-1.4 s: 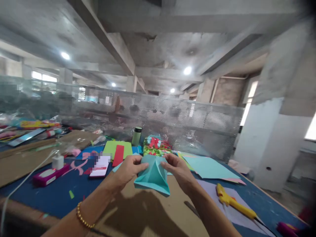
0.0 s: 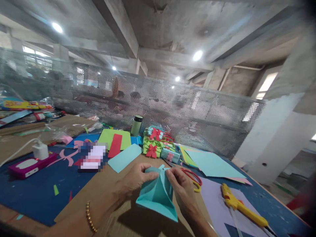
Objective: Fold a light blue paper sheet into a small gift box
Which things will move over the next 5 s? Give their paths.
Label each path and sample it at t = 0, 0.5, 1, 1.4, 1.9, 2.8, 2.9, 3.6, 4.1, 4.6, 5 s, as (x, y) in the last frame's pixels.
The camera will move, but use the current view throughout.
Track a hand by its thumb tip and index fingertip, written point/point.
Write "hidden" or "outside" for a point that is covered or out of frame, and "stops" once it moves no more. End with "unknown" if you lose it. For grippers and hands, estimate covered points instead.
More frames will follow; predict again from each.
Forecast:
light blue folded paper box: (157, 194) (155, 201) (155, 202) (154, 202) (153, 203) (152, 190) (151, 191) (156, 183) stops
left hand: (161, 174)/(156, 177) (161, 178)/(157, 181) (161, 180)/(155, 181) (159, 180)/(157, 182) (162, 183)/(159, 182) (155, 171)/(151, 172) (156, 172)/(152, 174) (152, 165)/(150, 168) (151, 165)/(151, 165) stops
right hand: (167, 170)/(168, 180) (162, 176)/(162, 182) (162, 177)/(162, 181) (160, 177)/(161, 181) (160, 176)/(160, 183) (166, 170)/(163, 180) (162, 173)/(162, 181) (169, 169)/(168, 176) (169, 168)/(166, 173) (168, 170)/(164, 167) (167, 171)/(164, 169)

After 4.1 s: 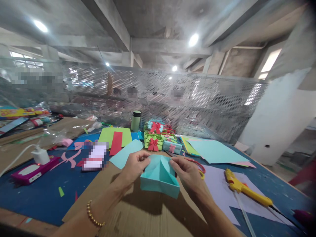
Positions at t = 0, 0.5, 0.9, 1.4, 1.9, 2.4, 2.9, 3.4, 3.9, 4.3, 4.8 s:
light blue folded paper box: (160, 176) (159, 176) (158, 176) (157, 182) (156, 183) (158, 177) stops
left hand: (152, 159)/(153, 159) (153, 160)/(153, 159) (152, 160)/(152, 159) (157, 162)/(155, 167) (155, 166)/(152, 168) (154, 161)/(153, 158) (153, 159)/(153, 158) (152, 162)/(153, 160) (153, 161)/(156, 157) (151, 161)/(153, 161) (153, 157)/(153, 164)
right hand: (170, 161)/(169, 166) (169, 162)/(166, 160) (169, 163)/(166, 162) (166, 166)/(163, 163) (165, 167)/(162, 165) (168, 163)/(165, 162) (169, 163)/(167, 160) (169, 163)/(166, 162) (170, 165)/(165, 160) (169, 165)/(165, 163) (170, 164)/(166, 163)

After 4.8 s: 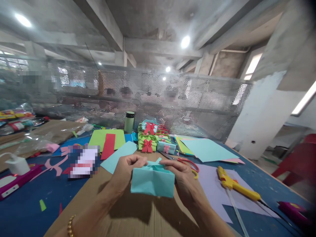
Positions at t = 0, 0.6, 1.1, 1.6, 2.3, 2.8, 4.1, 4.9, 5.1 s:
light blue folded paper box: (153, 179) (152, 181) (151, 182) (150, 187) (149, 186) (150, 190) (152, 194) (151, 199) (150, 198)
left hand: (146, 159)/(146, 166) (149, 162)/(148, 157) (147, 163)/(148, 157) (151, 169)/(153, 168) (149, 167)/(148, 171) (151, 170)/(151, 174) (148, 161)/(150, 174) (157, 177)/(153, 185) (155, 175)/(151, 182)
right hand: (163, 166)/(159, 165) (162, 164)/(161, 159) (163, 164)/(160, 161) (161, 168)/(160, 159) (165, 162)/(160, 166) (161, 167)/(162, 178) (157, 172)/(163, 183) (156, 176)/(161, 185) (156, 173)/(160, 183)

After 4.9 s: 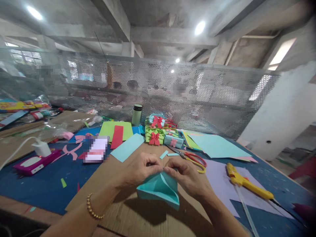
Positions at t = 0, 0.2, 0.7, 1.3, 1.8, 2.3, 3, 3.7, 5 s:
light blue folded paper box: (159, 188) (159, 187) (157, 183) (159, 186) (162, 181) (160, 184) (164, 179) (161, 185) (157, 185)
left hand: (165, 168)/(161, 175) (163, 166)/(159, 173) (159, 164)/(156, 169) (161, 167)/(159, 173) (159, 160)/(153, 168) (160, 164)/(155, 172) (157, 159)/(153, 168) (162, 167)/(160, 170) (159, 167)/(156, 171)
right hand: (164, 167)/(169, 176) (165, 164)/(168, 174) (167, 163)/(172, 174) (163, 165)/(167, 175) (167, 163)/(169, 172) (165, 165)/(169, 174) (169, 162)/(172, 171) (166, 164)/(171, 175) (166, 162)/(174, 173)

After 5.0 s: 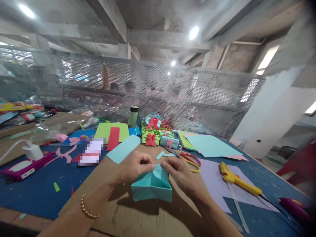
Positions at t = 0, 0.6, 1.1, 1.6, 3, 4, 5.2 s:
light blue folded paper box: (153, 184) (158, 182) (158, 179) (158, 183) (154, 185) (151, 162) (160, 181)
left hand: (155, 167)/(151, 172) (154, 159)/(151, 168) (152, 158)/(147, 167) (154, 162)/(149, 169) (158, 166)/(146, 174) (146, 148)/(146, 153) (154, 181)/(162, 182)
right hand: (161, 162)/(169, 172) (160, 165)/(165, 173) (162, 162)/(166, 170) (160, 164)/(166, 173) (161, 163)/(162, 172) (172, 155)/(167, 159) (164, 166)/(162, 170)

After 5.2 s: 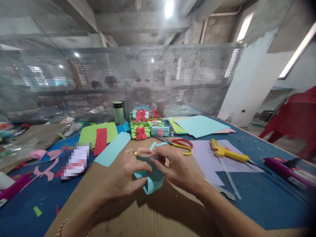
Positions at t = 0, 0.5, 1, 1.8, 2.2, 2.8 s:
light blue folded paper box: (150, 174) (144, 163) (140, 164) stops
left hand: (145, 176)/(153, 176) (138, 159)/(143, 159) (138, 160)/(143, 161) (140, 160)/(144, 160) (138, 160)/(143, 160) (136, 159)/(145, 144)
right hand: (152, 159)/(151, 163) (157, 149)/(153, 157) (150, 159)/(147, 160) (148, 166)/(143, 158) (145, 180)/(143, 157) (145, 177)/(143, 161)

